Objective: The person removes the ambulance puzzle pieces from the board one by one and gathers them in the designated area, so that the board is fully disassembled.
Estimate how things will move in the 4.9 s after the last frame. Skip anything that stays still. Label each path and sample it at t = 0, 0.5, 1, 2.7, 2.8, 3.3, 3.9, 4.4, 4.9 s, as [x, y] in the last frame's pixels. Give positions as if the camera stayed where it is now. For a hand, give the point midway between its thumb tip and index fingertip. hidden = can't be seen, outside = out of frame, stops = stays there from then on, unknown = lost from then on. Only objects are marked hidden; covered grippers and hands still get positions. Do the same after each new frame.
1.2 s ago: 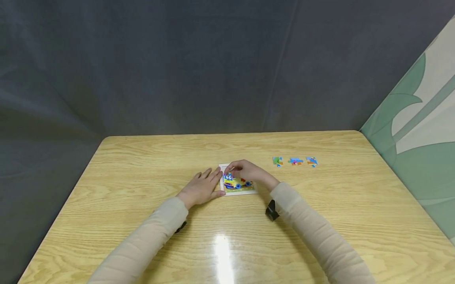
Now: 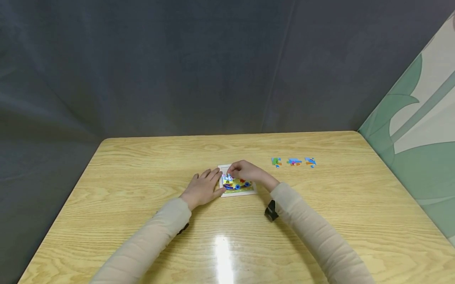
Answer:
puzzle piece with ambulance windshield eyes: [227, 177] [243, 171] [256, 169] [281, 172] [281, 172] [282, 174] stops
right hand: [235, 175] [249, 167] [263, 166] [290, 171] [290, 171] [288, 173] [291, 172] [280, 166] [253, 172]

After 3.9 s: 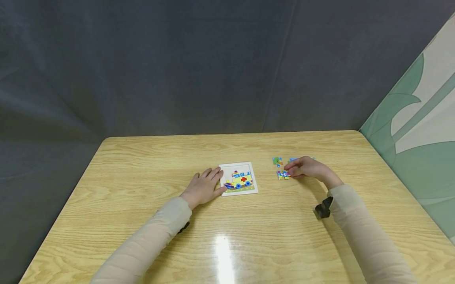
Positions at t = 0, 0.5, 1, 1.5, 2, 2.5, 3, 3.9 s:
yellow puzzle piece with red siren: [237, 177] [237, 177] [237, 177] [237, 177] [237, 178] [237, 177] [237, 176] [248, 169]
right hand: [292, 171] [281, 166] [254, 172] [243, 178] [242, 179] [242, 179] [241, 176] [256, 164]

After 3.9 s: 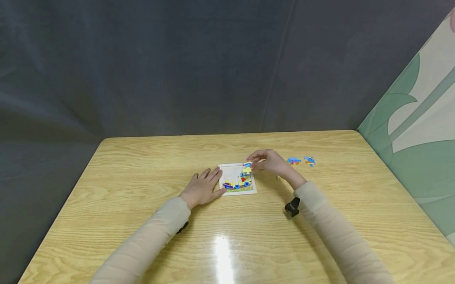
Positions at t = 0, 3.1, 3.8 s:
yellow puzzle piece with red siren: [247, 169] [298, 174] [298, 174]
right hand: [254, 163] [306, 170] [303, 159]

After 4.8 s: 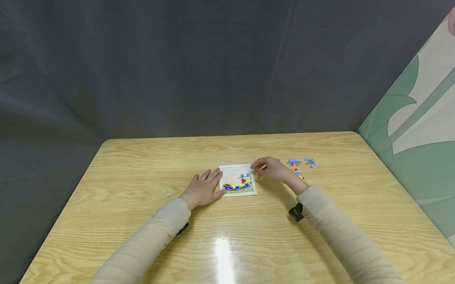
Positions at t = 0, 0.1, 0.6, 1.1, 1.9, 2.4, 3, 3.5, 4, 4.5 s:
puzzle piece with red cross: [245, 179] [245, 179] [244, 180] [244, 179] [245, 178] [245, 178] [246, 177] [258, 171] [280, 164] [301, 165]
right hand: [259, 171] [256, 174] [251, 178] [250, 179] [250, 179] [250, 179] [254, 175] [267, 167] [289, 160] [311, 160]

